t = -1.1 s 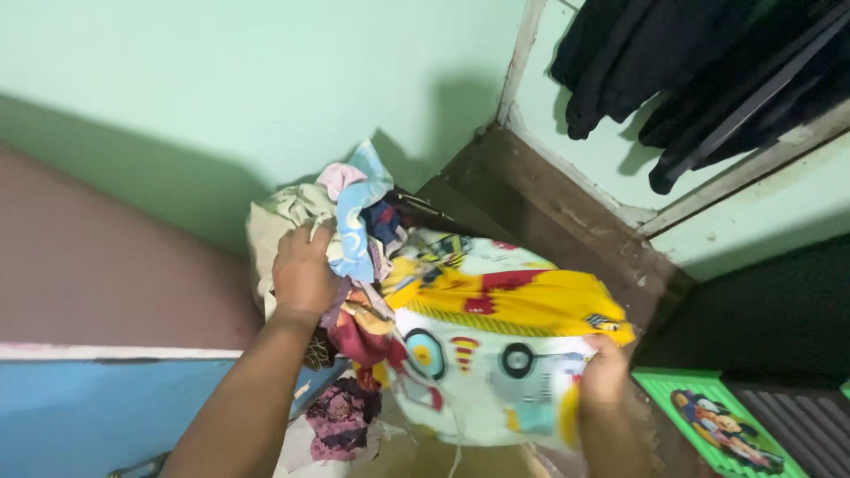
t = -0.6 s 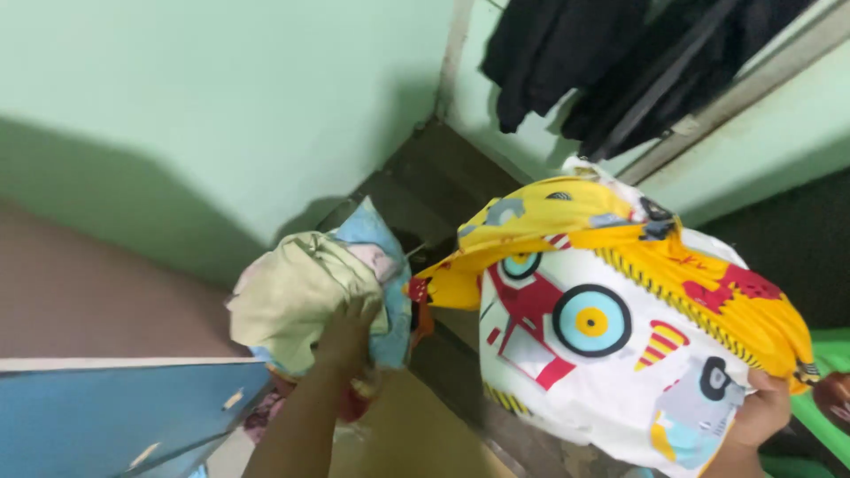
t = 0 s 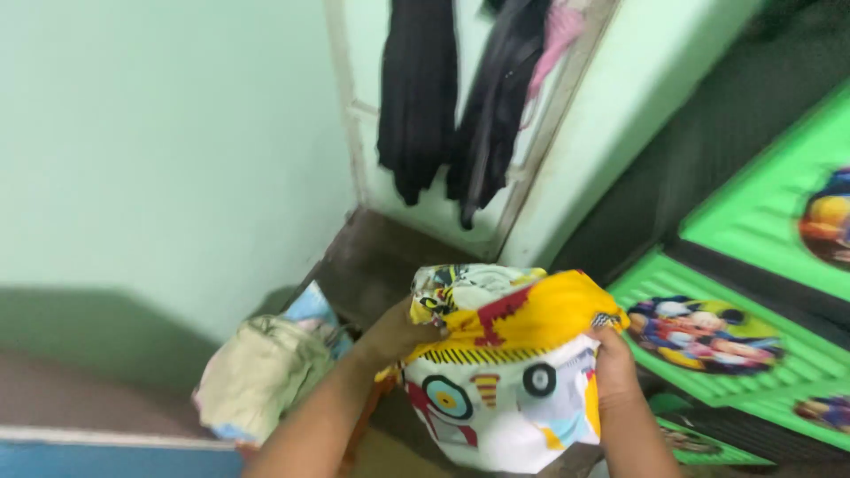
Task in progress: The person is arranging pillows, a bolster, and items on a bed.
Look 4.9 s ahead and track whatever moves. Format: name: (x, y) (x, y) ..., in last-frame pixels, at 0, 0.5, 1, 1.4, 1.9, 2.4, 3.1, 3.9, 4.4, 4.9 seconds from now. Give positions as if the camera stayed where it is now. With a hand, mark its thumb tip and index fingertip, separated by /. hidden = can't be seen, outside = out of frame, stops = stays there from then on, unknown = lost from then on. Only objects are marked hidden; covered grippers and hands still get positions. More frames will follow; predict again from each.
yellow and white vehicle-print sheet: (505, 365) (577, 379) outside outside outside outside outside outside outside outside
left hand: (445, 331)/(452, 298) (567, 295)/(586, 312) outside outside outside outside unknown
right hand: (591, 330)/(580, 307) (798, 464)/(761, 436) outside unknown

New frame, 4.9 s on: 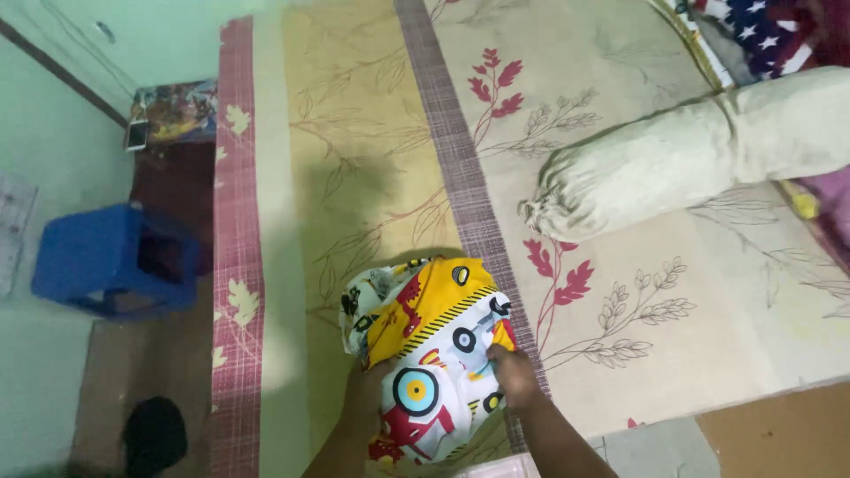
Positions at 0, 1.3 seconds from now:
yellow and white vehicle-print sheet: (428, 352) (732, 330)
left hand: (395, 360)/(391, 342) outside
right hand: (488, 353)/(484, 351) outside

